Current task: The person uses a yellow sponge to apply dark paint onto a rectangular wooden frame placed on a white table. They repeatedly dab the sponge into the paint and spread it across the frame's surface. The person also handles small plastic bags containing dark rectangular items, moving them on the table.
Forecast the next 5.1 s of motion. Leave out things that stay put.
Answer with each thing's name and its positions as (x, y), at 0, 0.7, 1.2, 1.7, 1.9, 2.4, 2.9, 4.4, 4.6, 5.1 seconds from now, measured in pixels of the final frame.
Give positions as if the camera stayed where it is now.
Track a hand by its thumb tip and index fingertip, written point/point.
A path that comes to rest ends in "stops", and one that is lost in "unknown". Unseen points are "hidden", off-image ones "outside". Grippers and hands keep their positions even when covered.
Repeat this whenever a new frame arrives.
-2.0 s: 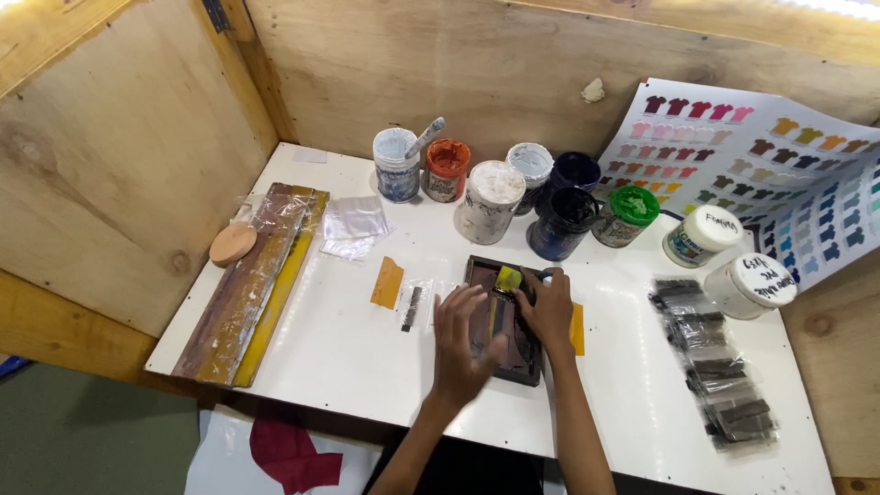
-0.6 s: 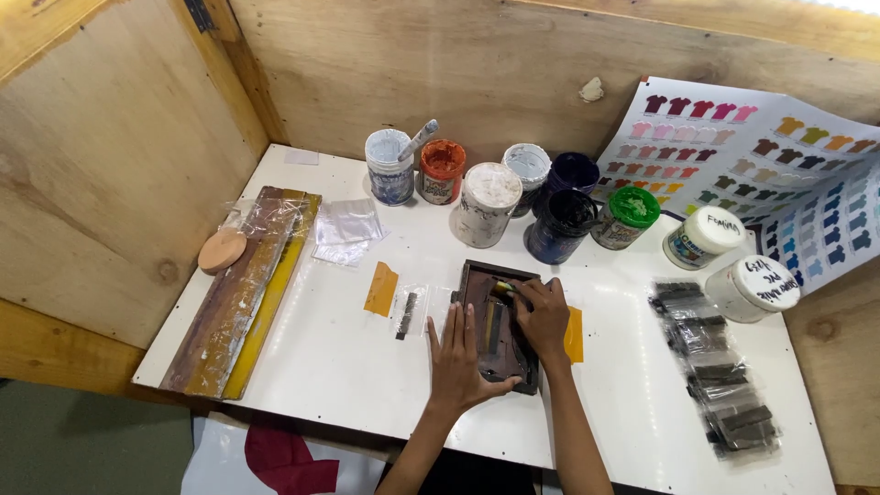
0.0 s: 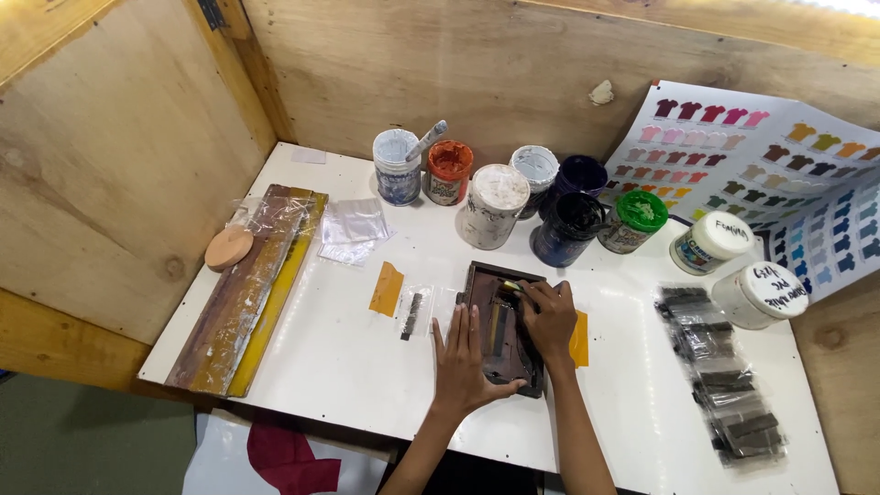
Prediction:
small yellow sponge squeegee: (512, 287) (510, 288) (506, 295) (497, 306) (496, 319) (495, 342) (504, 337) (501, 315) (504, 306) (508, 289)
right hand: (522, 293)/(523, 280) (517, 294)/(519, 281) (524, 299)/(516, 286) (512, 317)/(504, 300) (511, 330)/(504, 312) (512, 353)/(503, 336) (518, 347)/(515, 331) (513, 318)/(509, 302) (514, 308)/(514, 295) (514, 290)/(516, 278)

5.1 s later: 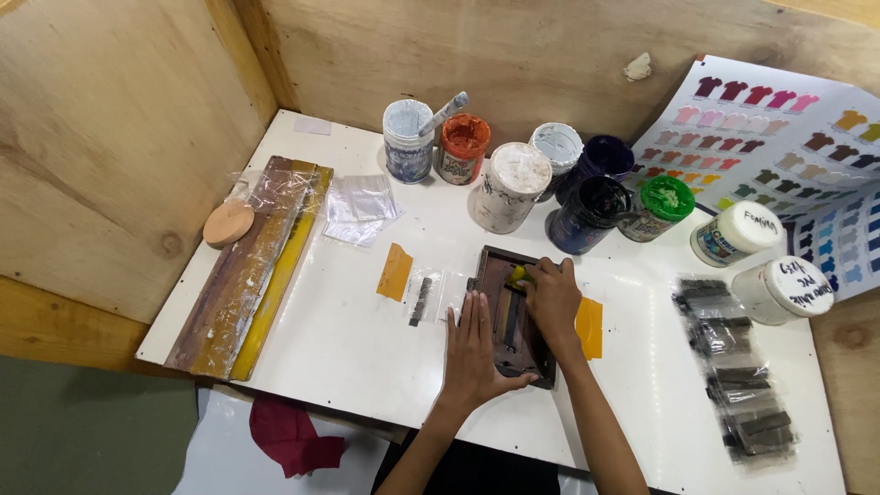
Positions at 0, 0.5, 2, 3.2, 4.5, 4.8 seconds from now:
small yellow sponge squeegee: (518, 276) (538, 268) (503, 335) (532, 297) (529, 270) (529, 270)
left hand: (539, 376)/(484, 297) (539, 375)/(484, 297) (524, 379)/(485, 297) (407, 302)/(395, 287) (410, 309)/(408, 294) (412, 308)/(412, 295)
right hand: (525, 278)/(527, 265) (541, 269)/(543, 262) (518, 337)/(507, 336) (537, 294)/(542, 290) (550, 276)/(565, 265) (549, 289)/(562, 288)

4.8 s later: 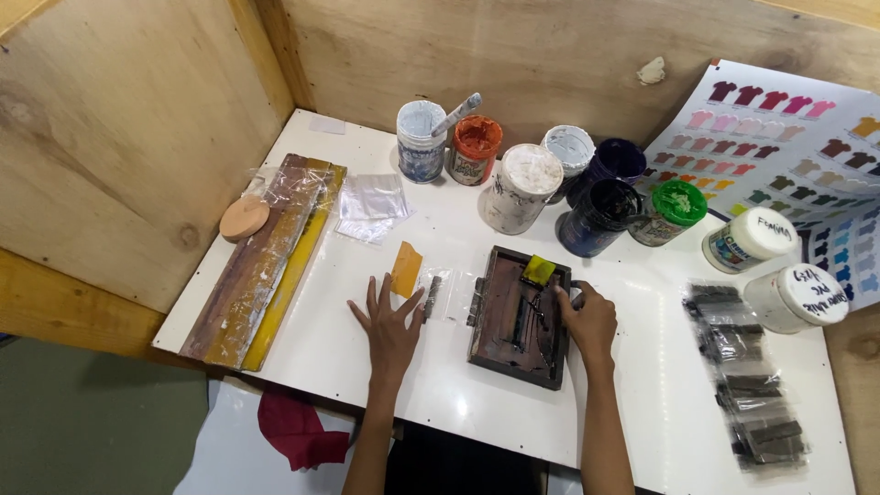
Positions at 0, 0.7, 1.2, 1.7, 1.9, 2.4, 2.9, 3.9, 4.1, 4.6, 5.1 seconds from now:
small yellow sponge squeegee: (539, 271) (543, 269) (549, 267) (601, 275) (624, 281) (624, 283) (625, 284) (626, 281) (611, 280) (579, 274) (566, 272)
dark rectangular wooden screen frame: (521, 315) (524, 314) (534, 312) (588, 322) (606, 327) (603, 329) (604, 330) (602, 326) (591, 325) (561, 319) (552, 317)
clear plastic bag strip with three dark bars: (463, 300) (465, 299) (474, 299) (476, 305) (477, 305) (491, 312) (491, 312) (469, 304) (459, 305) stops
left hand: (422, 304)/(422, 291) (419, 306)/(424, 296) (419, 305)/(423, 295) (419, 305)/(417, 293) (422, 306)/(419, 295) (424, 302)/(429, 299) (433, 299)/(431, 292) (416, 281)/(407, 272) (407, 280)/(400, 272) (401, 280)/(392, 270) (400, 278)/(388, 270)
right hand: (559, 289)/(572, 290) (565, 289)/(570, 287) (572, 288)/(575, 286) (623, 298)/(625, 294) (644, 308)/(645, 304) (646, 309)/(645, 307) (647, 310)/(648, 308) (648, 306)/(648, 301) (635, 303)/(635, 299) (605, 292)/(607, 288) (592, 287)/(597, 284)

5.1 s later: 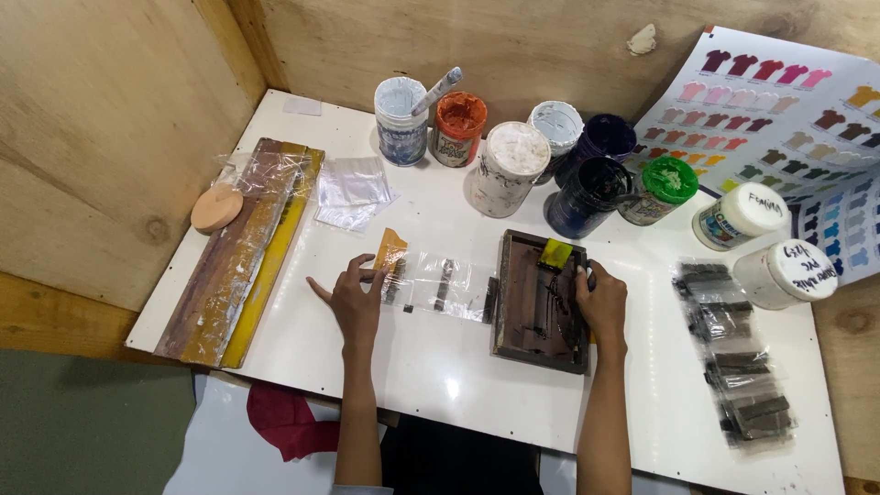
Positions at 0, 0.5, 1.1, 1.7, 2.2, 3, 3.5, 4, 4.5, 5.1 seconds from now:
small yellow sponge squeegee: (555, 254) (553, 255) (552, 253) (544, 267) (545, 262) (540, 267) (552, 251) (542, 254) (540, 279) (544, 267)
left hand: (385, 267)/(372, 259) (385, 268)/(372, 260) (431, 285)/(427, 275) (551, 358)/(518, 294) stops
right hand: (582, 269)/(587, 266) (578, 268)/(587, 265) (566, 264)/(569, 246) (554, 267)/(562, 266) (560, 265)/(562, 254) (552, 271)/(549, 263) (561, 251)/(560, 253) (560, 261)/(549, 251) (561, 287)/(549, 274) (567, 283)/(551, 263)

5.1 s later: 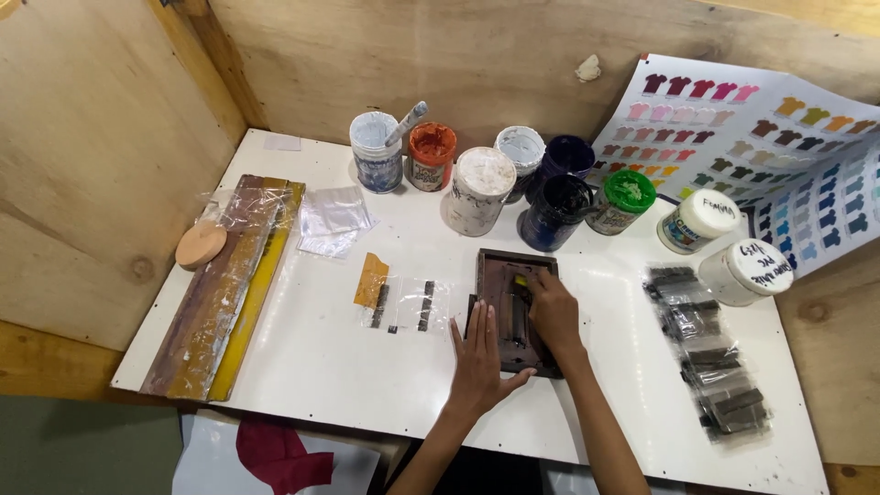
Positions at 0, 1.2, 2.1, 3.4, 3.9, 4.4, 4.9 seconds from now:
small yellow sponge squeegee: (521, 282) (514, 299) (505, 318) (517, 340) (514, 332) (516, 305) (520, 313)
right hand: (544, 295)/(527, 277) (518, 310)/(518, 302) (524, 327)/(514, 312) (530, 346)/(524, 338) (529, 335)/(526, 326) (526, 310)/(525, 301) (530, 319)/(530, 311)

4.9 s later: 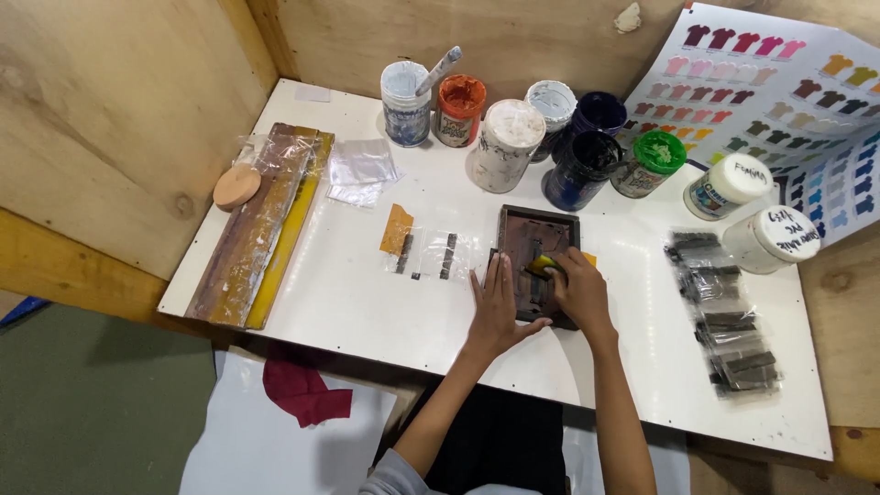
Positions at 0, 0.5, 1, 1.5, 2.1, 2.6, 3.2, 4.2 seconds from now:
small yellow sponge squeegee: (540, 265) (535, 281) (533, 276) (535, 256) (535, 235) (536, 229) (529, 267) (553, 249)
right hand: (550, 271)/(551, 263) (546, 286)/(545, 276) (544, 280)/(543, 270) (544, 261)/(543, 248) (545, 240)/(544, 228) (551, 233)/(540, 223) (545, 276)/(538, 263) (555, 253)/(558, 246)

